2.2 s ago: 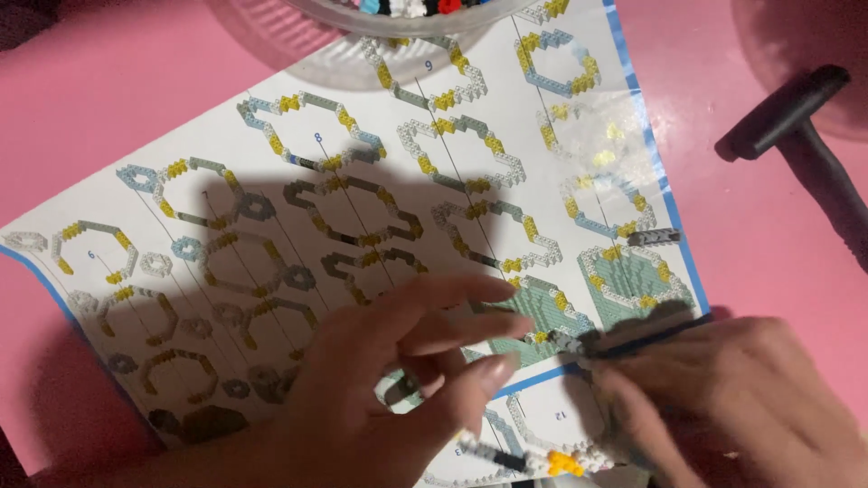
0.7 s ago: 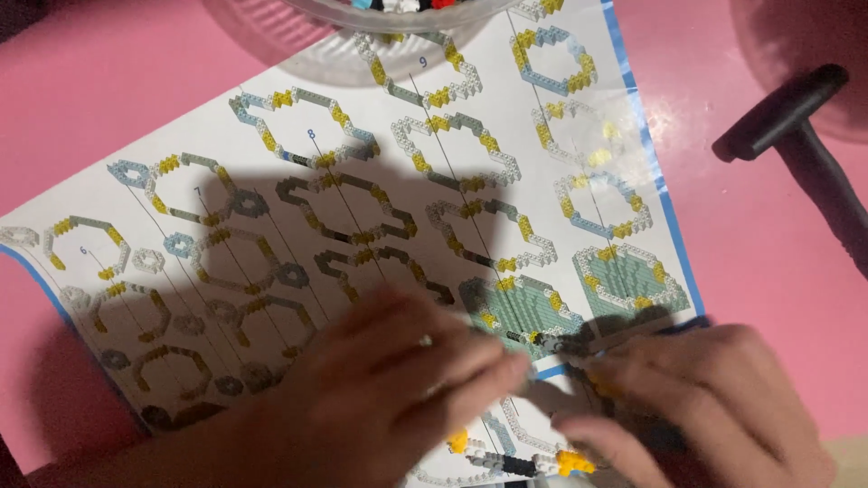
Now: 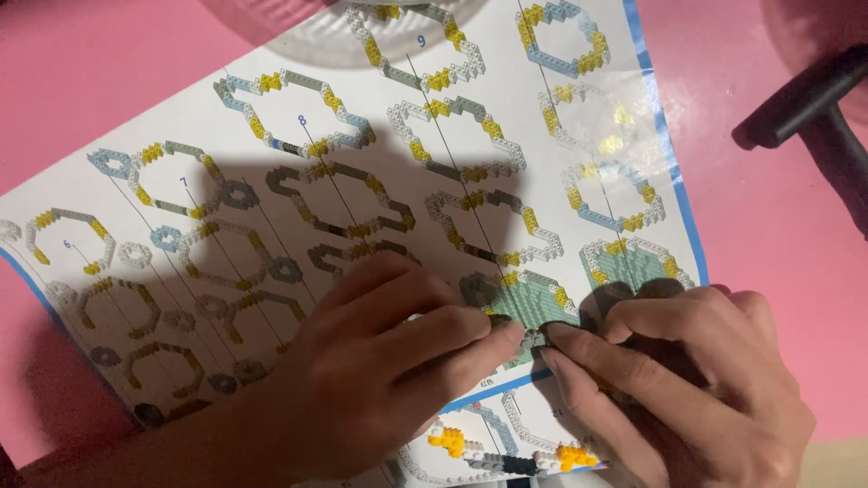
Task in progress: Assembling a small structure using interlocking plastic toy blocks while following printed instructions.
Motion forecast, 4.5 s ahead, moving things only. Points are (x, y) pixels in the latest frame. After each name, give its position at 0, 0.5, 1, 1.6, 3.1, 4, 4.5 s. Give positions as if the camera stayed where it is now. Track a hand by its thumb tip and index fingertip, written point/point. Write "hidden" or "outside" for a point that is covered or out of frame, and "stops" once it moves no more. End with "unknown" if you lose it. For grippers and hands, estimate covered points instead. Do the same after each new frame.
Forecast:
ring-shaped multicolored block assembly: (575, 457) (579, 467) (578, 464) (574, 458) outside (600, 469) (568, 456)
long gray block: (534, 338) (533, 338) (534, 337) (530, 335) (529, 341) (554, 332) (549, 337)
left hand: (513, 350)/(514, 330) (515, 347)/(512, 330) (518, 348)/(506, 337) (509, 354)/(506, 342) (523, 368)/(492, 329) (495, 323)/(510, 318) (541, 405)/(566, 344)
right hand: (543, 362)/(558, 335) (542, 365)/(552, 335) (540, 366)/(554, 332) (528, 370)/(549, 337) (529, 393)/(527, 344) (677, 452)/(682, 398) (686, 461)/(675, 400)

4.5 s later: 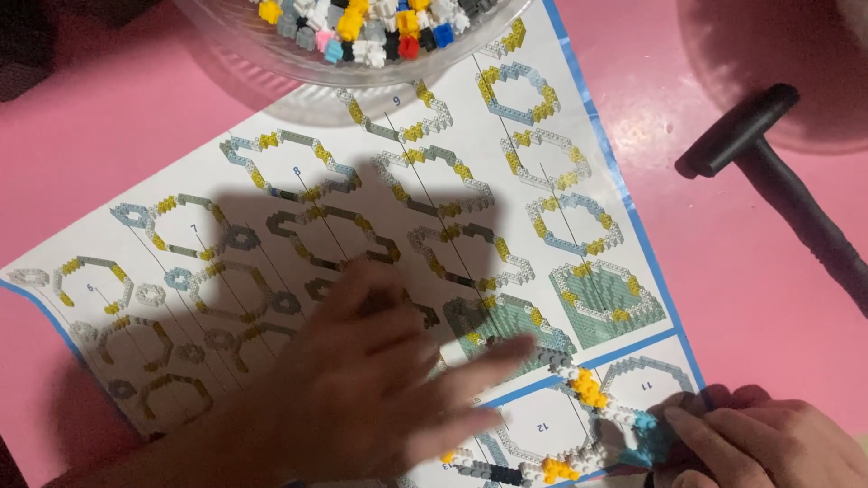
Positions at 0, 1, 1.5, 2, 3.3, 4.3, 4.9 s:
ring-shaped multicolored block assembly: (557, 469) (561, 478) outside outside outside (600, 457) (570, 479)
long gray block: (540, 354) (521, 348) (560, 316) (560, 316) (560, 316) (555, 307) (616, 389)
left hand: (514, 417)/(526, 360) outside/(498, 399) (475, 404)/(460, 410) (483, 445)/(464, 412) (490, 457)/(506, 428) (500, 433)/(511, 415) (467, 373)/(488, 391)
right hand: (679, 472)/(664, 411) (700, 416)/(676, 398) (843, 283)/outside outside unknown

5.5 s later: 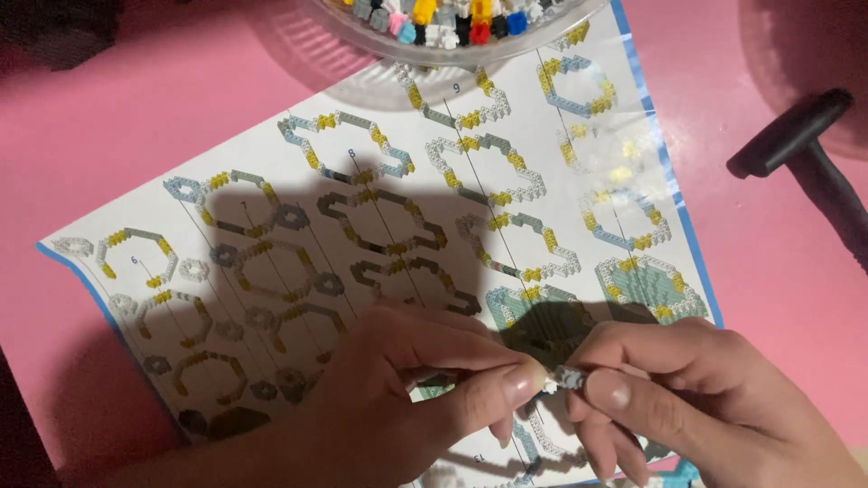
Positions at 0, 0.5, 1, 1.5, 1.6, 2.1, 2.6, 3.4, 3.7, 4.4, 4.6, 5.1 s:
ring-shaped multicolored block assembly: (665, 479) hidden hidden hidden hidden outside outside outside outside outside outside (608, 486)
long gray block: (571, 377) (568, 374) (570, 375) (565, 377) (565, 378) (551, 368) (549, 381) hidden hidden hidden hidden (605, 410)
small white block: (548, 385) (550, 384) (551, 385) (549, 387) (549, 389) (542, 384) (536, 379) (539, 402) (535, 423) (529, 413) (528, 415) hidden
left hand: (534, 371)/(518, 435) (532, 374)/(524, 426) (532, 377)/(534, 420) (533, 374)/(528, 423) (532, 378)/(529, 421) (525, 366)/(512, 417) (520, 373)/(515, 408) (525, 406)/(531, 421) (525, 419)/(524, 444) (515, 408)/(515, 428) (512, 410)/(519, 424) (539, 432)/(531, 434)
right hand: (589, 377)/(581, 451) (585, 373)/(582, 454) (583, 372)/(588, 456) (581, 373)/(579, 448) (580, 375)/(579, 449) (566, 367)/(588, 457) (559, 375)/(584, 460) (559, 398)/(581, 473) (566, 388)/(572, 467) (553, 393)/(576, 462) (553, 396)/(577, 465) (627, 439)/(648, 416)

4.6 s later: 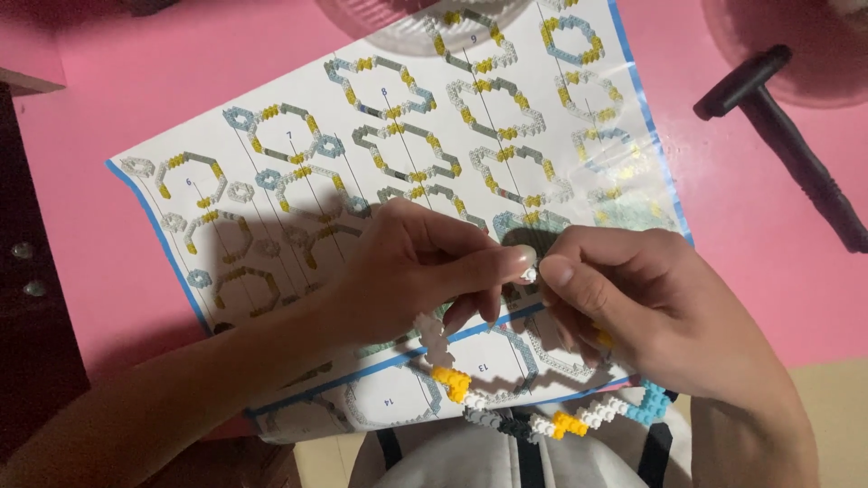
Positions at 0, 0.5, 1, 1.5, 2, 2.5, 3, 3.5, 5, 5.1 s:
ring-shaped multicolored block assembly: (568, 426) (598, 356) (635, 336) (641, 337) (648, 344) (636, 348) (629, 342) stops
long gray block: hidden (587, 292) (611, 245) (614, 245) (606, 241) (595, 247) stops
small white block: (529, 274) hidden hidden hidden (569, 238) (562, 257) stops
left hand: (516, 264)/(521, 289) (538, 287)/(530, 300) (574, 372)/(582, 236) (580, 369)/(580, 224) (582, 386)/(580, 267) (573, 362)/(538, 324) (570, 362)/(537, 326) stops
right hand: (549, 263)/(568, 328) (610, 326)/(628, 309) (669, 328)/(704, 264) (659, 363)/(680, 256) (662, 361)/(673, 262) (644, 349)/(669, 277) (642, 344)/(665, 275) (642, 340)/(666, 278) (673, 398)/(657, 267) (669, 395)/(651, 270)

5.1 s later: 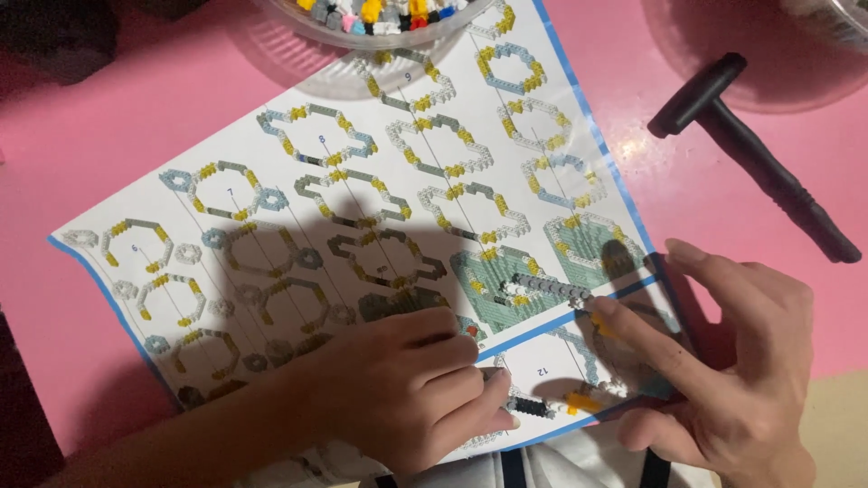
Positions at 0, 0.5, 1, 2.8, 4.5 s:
long gray block: (551, 286) (555, 288) (554, 288) (570, 283) (570, 283)
small white block: (515, 294) (520, 291) (518, 296) (532, 286) (532, 286)
left hand: (527, 419)/(496, 376) (523, 416)/(497, 377) (518, 469)/(478, 380) (496, 368)/(472, 329) (487, 316)/(493, 310)
right hand: (631, 452)/(610, 307) (633, 457)/(610, 319) (627, 456)/(618, 312) outside (690, 432)/(721, 431)

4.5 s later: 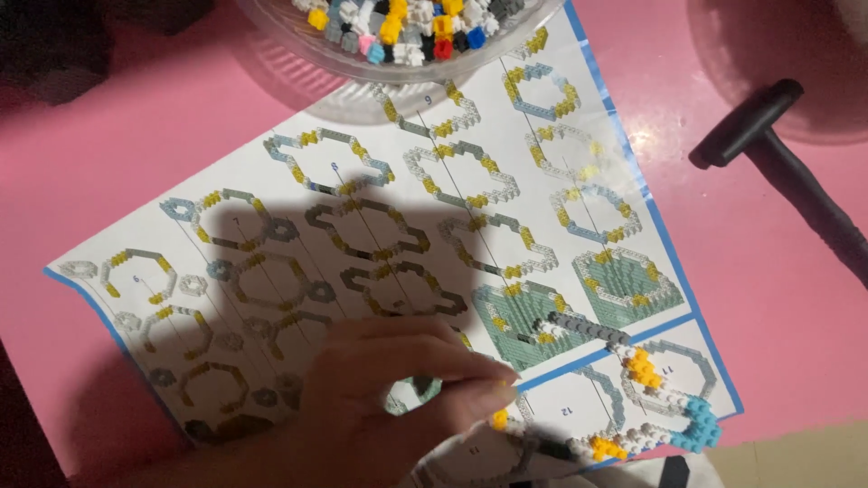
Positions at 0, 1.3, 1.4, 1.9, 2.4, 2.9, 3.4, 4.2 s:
ring-shaped multicolored block assembly: (608, 446) (619, 475) (615, 474) (598, 484) outside outside stops
long gray block: (589, 327) hidden hidden (592, 376) (571, 385) stops
small white block: (548, 328) (557, 353) (565, 358) (557, 377) (529, 394) stops
left hand: (505, 389)/(511, 380) (493, 361)/(491, 372) (495, 362)/(494, 369) (509, 387)/(509, 385) (509, 389)/(480, 438) (509, 394)/(488, 435) (506, 396)/(490, 435) (506, 401)/(485, 445)
right hand: (704, 474)/(736, 474) (583, 381)/(593, 366) (599, 390)/(595, 380) (568, 411)/(540, 383) (548, 413)/(537, 412) (548, 418)/(540, 421) (549, 415)/(546, 421) (547, 415)/(549, 425)

